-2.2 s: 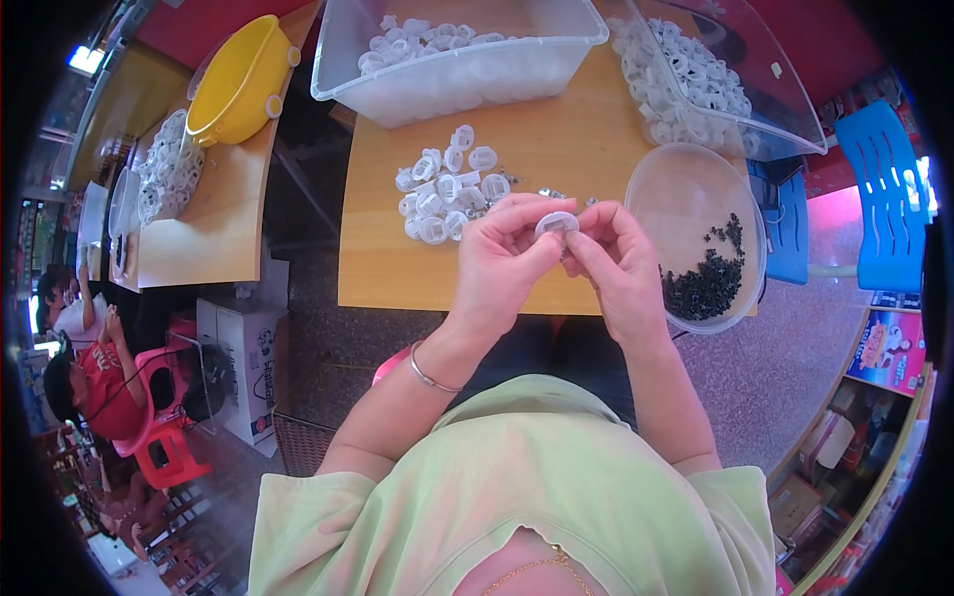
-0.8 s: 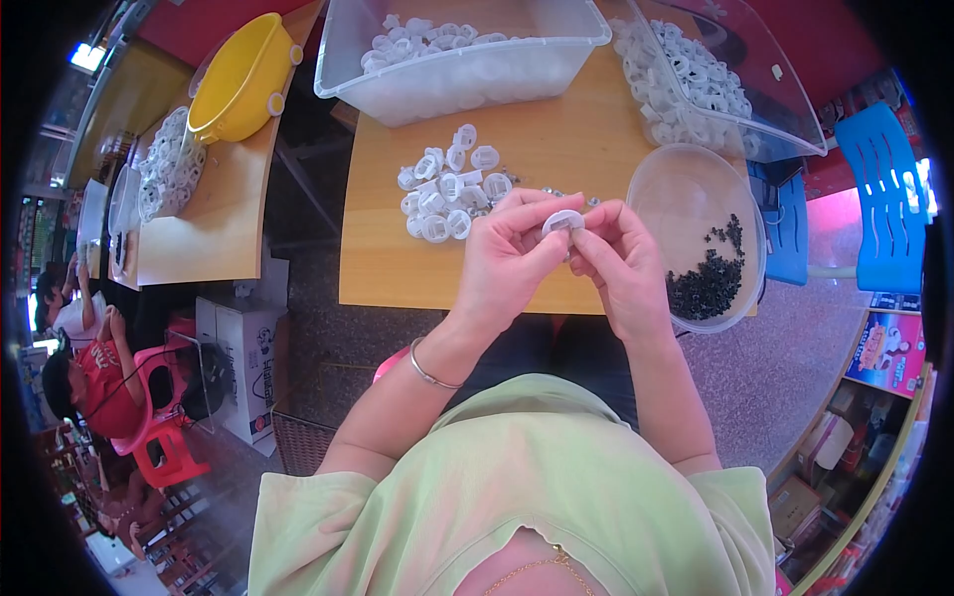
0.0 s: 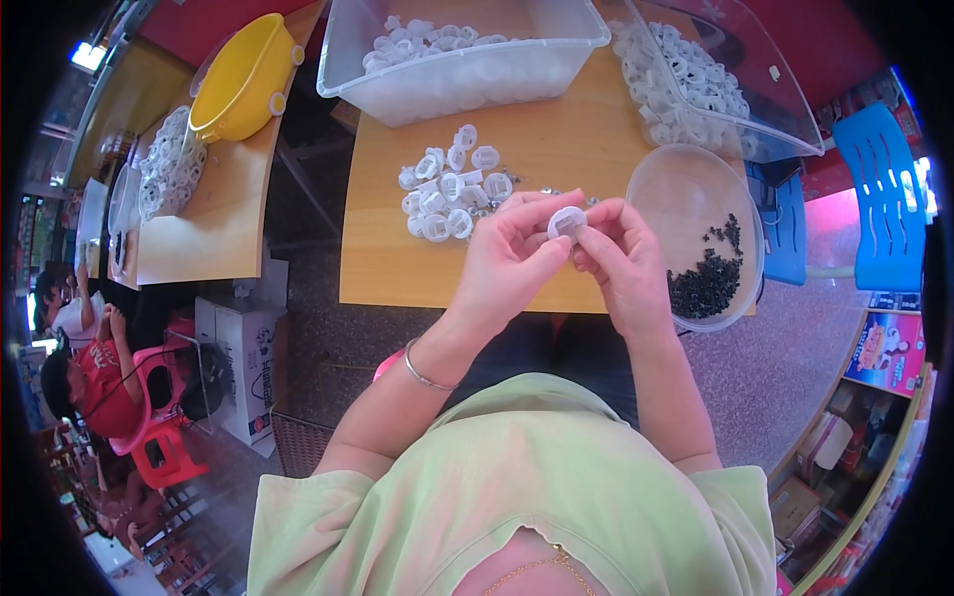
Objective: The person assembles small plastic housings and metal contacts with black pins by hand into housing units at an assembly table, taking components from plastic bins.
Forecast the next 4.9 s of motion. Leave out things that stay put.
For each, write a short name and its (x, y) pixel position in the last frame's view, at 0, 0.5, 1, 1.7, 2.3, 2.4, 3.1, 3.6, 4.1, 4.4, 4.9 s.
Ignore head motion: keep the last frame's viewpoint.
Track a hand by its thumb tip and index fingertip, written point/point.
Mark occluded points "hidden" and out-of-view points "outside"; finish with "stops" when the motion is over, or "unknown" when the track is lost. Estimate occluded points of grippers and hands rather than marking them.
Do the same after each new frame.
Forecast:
round white plastic housing: (566, 223) (563, 232) (562, 236) (557, 247) (560, 249) (560, 249) (559, 248) (556, 239) (561, 229) (564, 227) (570, 225)
left hand: (569, 234)/(582, 195) (557, 229)/(571, 200) (553, 233)/(571, 208) (558, 242)/(566, 225) (555, 246)/(567, 225) (556, 246)/(569, 225) (559, 244)/(568, 218) (549, 241)/(558, 217) (552, 238)/(551, 222) (555, 237)/(552, 221) (567, 237)/(557, 228)
right hand: (588, 223)/(590, 219) (586, 231)/(589, 221) (584, 234)/(585, 221) (582, 246)/(579, 230) (584, 246)/(581, 233) (584, 244)/(581, 231) (583, 247)/(581, 234) (579, 248)/(583, 223) (574, 236)/(572, 216) (575, 235)/(574, 210) (586, 233)/(582, 208)

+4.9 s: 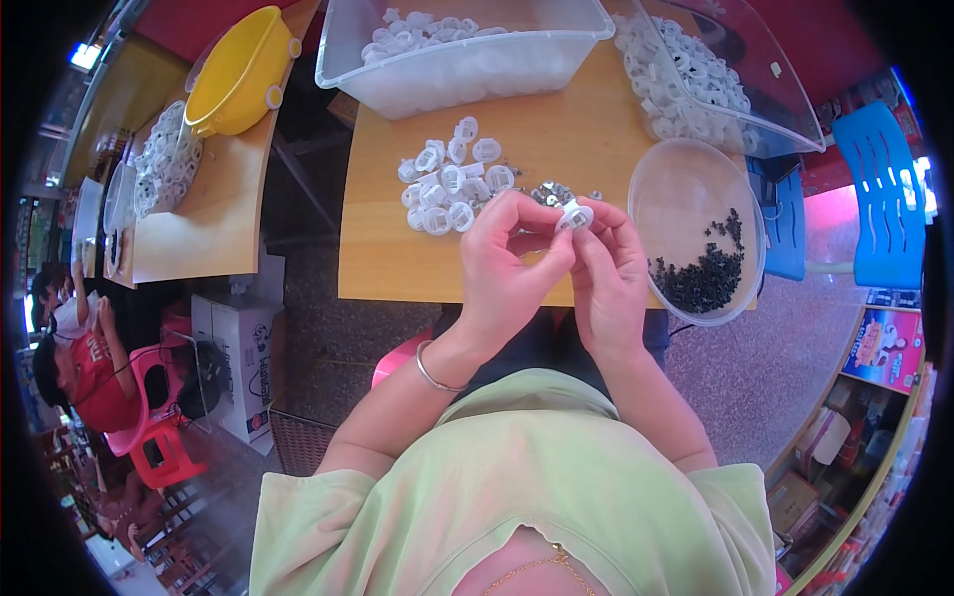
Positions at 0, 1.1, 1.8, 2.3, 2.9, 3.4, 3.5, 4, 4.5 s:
round white plastic housing: (575, 218) (568, 222) (556, 259) (549, 275) (578, 252) (580, 246) (580, 248) (585, 255) (586, 259)
small black pin: hidden hidden hidden hidden (652, 241) (639, 236) (636, 239) (618, 248) (593, 249)
left hand: (573, 229)/(562, 220) (567, 241)/(557, 220) (545, 262)/(549, 241) (520, 244)/(555, 241) (556, 235)/(584, 226) (554, 221)/(582, 222) (555, 222)/(585, 223) (564, 230)/(586, 230) (568, 236)/(579, 241)
right hand: (592, 225)/(587, 200) (588, 228)/(583, 203) (671, 265)/(670, 249) (673, 252)/(670, 244) (658, 242)/(653, 223) (653, 238)/(644, 218) (650, 240)/(641, 225) (628, 252)/(630, 230) (610, 253)/(617, 217)

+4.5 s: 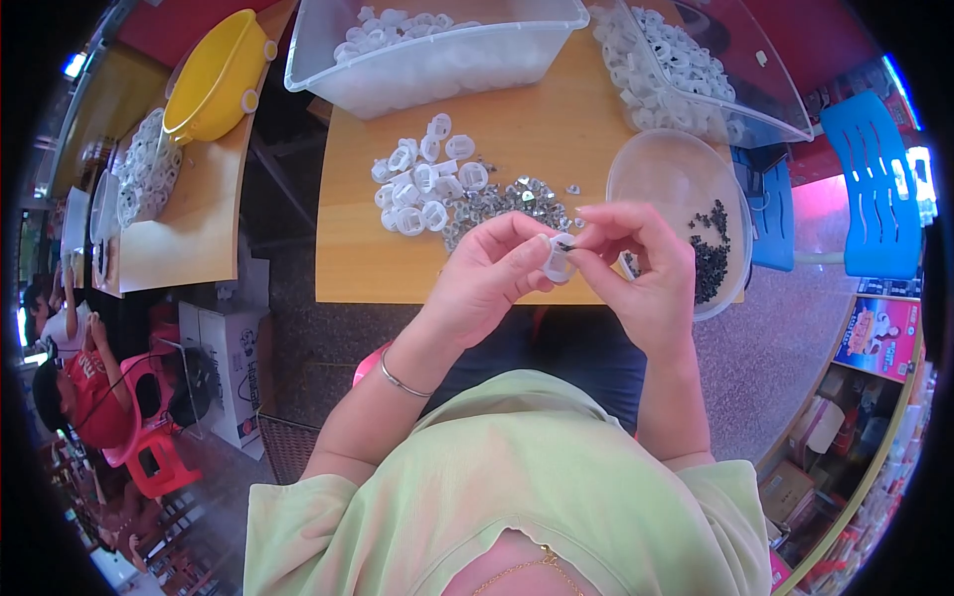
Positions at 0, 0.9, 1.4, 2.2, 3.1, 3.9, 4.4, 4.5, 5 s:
round white plastic housing: (559, 258) (561, 257) (557, 262) (561, 229) (568, 238) (557, 242) stops
small black pin: (566, 247) (563, 243) (559, 250) (559, 232) hidden (555, 232) hidden hidden hidden
left hand: (539, 234)/(552, 239) (544, 235)/(557, 239) (542, 241)/(554, 245) (550, 238)/(552, 220) (550, 254)/(550, 243) (537, 244)/(545, 224) (536, 246)/(537, 226) (537, 251)/(540, 241) (538, 254)/(534, 251)
right hand: (584, 250)/(590, 213) (582, 241)/(593, 217) (575, 250)/(577, 238) (573, 236)/(581, 216) (576, 240)/(595, 230) (582, 229)/(575, 214) (575, 242)/(576, 226) (579, 244)/(584, 232) (583, 252)/(585, 245)

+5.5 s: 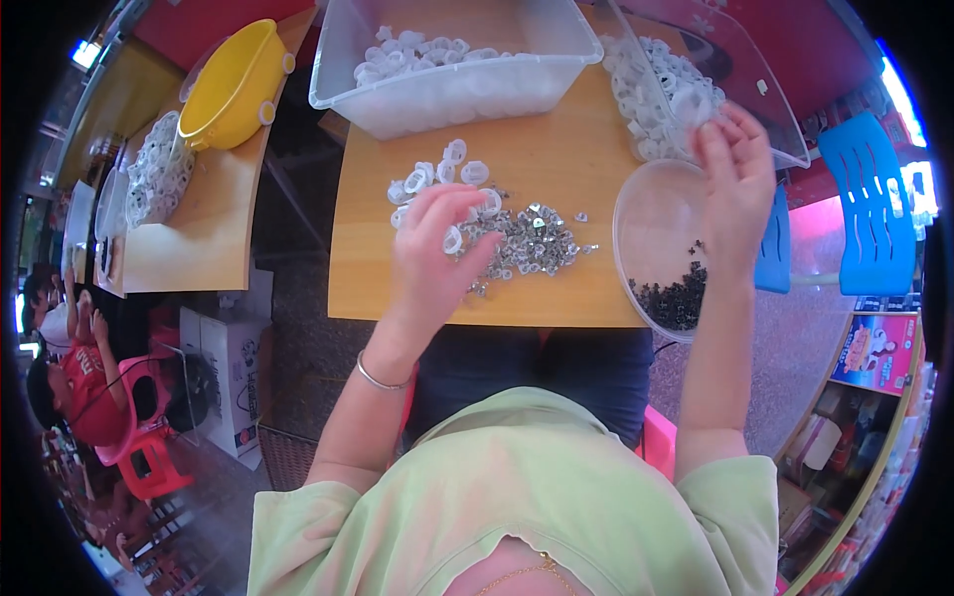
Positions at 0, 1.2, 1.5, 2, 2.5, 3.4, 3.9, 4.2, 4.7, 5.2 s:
round white plastic housing: hidden (510, 244) (498, 243) (506, 235) (523, 246) (538, 252) (548, 256) stops
small metal contact: hidden hidden hidden (565, 262) (570, 268) (588, 252) (558, 268) (553, 271) (551, 269) (548, 264)
left hand: (496, 238)/(488, 199) (497, 228)/(491, 234) (488, 228)/(483, 231) (481, 220)/(489, 223) (507, 246)/(524, 220) (523, 254)/(539, 221) (548, 283)/(543, 230) (550, 288)/(541, 236) (552, 283)/(535, 239) (550, 283)/(547, 248)
right hand: (708, 131)/(712, 112) (646, 285)/(647, 275) (613, 267)/(609, 250) (587, 289)/(576, 258) (588, 284)/(579, 262) (598, 263)/(598, 252) (565, 273)/(574, 259) (559, 275)/(569, 261) (560, 273)/(574, 257) (551, 271)/(569, 240)

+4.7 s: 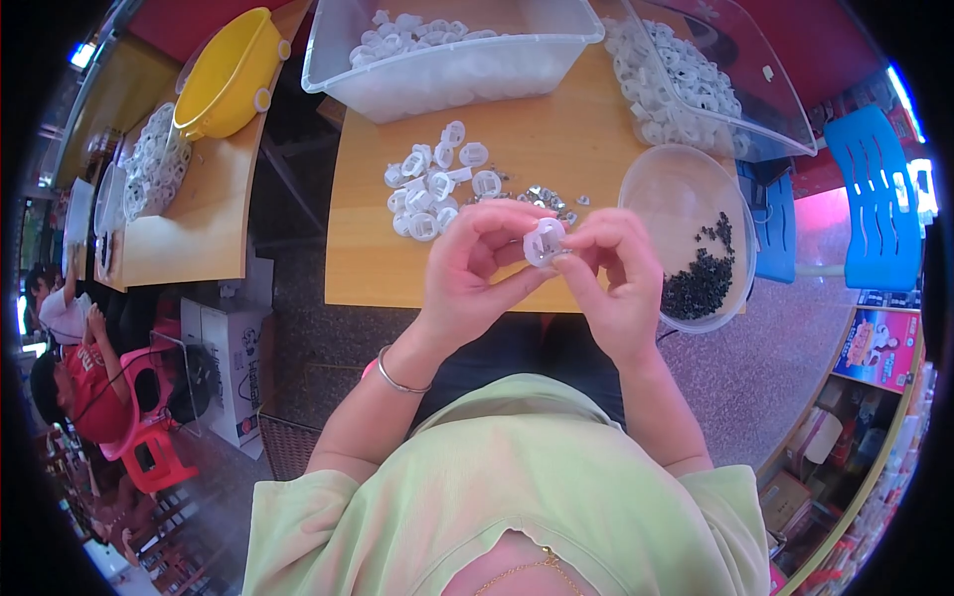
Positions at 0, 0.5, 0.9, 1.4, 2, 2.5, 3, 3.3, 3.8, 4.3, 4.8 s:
round white plastic housing: (544, 243) (547, 245) (547, 242) (544, 232) (546, 228) (553, 227) (559, 224) (560, 220) stops
small metal contact: (552, 253) (548, 248) (548, 243) (548, 238) (547, 231) (553, 231) (559, 230) (562, 225) (564, 223) hidden hidden
left hand: (552, 268)/(535, 221) (551, 268)/(547, 231) (547, 258)/(543, 232) (549, 253)/(541, 211) (534, 232)/(539, 205) (542, 233)/(544, 210) stops
right hand: (562, 257)/(576, 241) (551, 255)/(571, 223) (549, 251)/(567, 218) (554, 234)/(561, 208) (558, 240)/(574, 217) (564, 241)/(579, 217) (567, 240)/(584, 215) (568, 238)/(586, 213) (575, 236)/(587, 209) (579, 234)/(590, 210) (571, 227)/(584, 212)

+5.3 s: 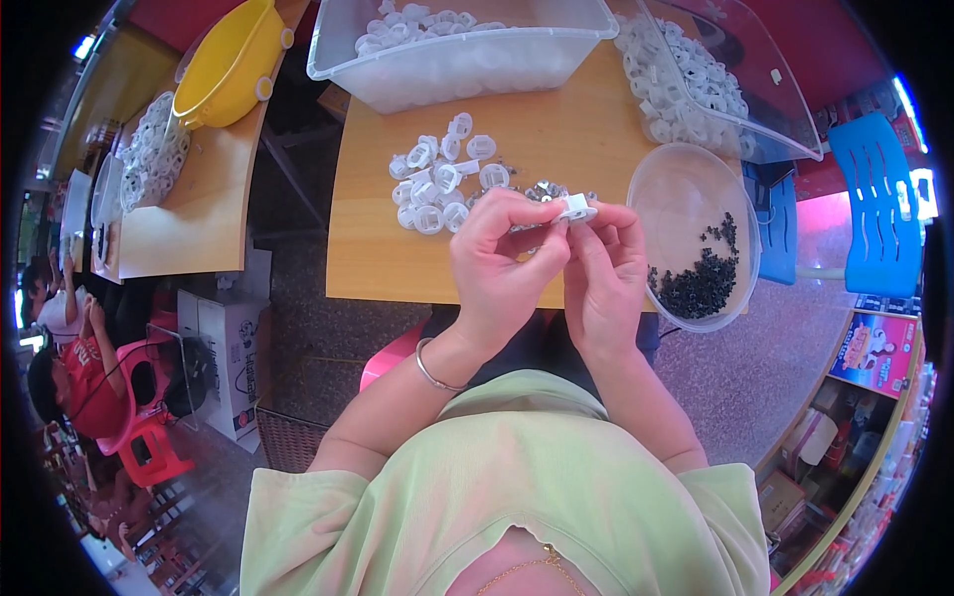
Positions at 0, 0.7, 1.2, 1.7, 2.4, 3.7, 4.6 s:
round white plastic housing: (575, 209) (569, 206) (565, 207) (562, 214) (544, 213) (508, 231) (501, 247)
left hand: (563, 227)/(562, 207) (560, 215)/(560, 196) (555, 211)/(556, 193) (552, 214)/(552, 200) (535, 201)/(544, 196) (499, 216)/(505, 211) (495, 230)/(505, 226)

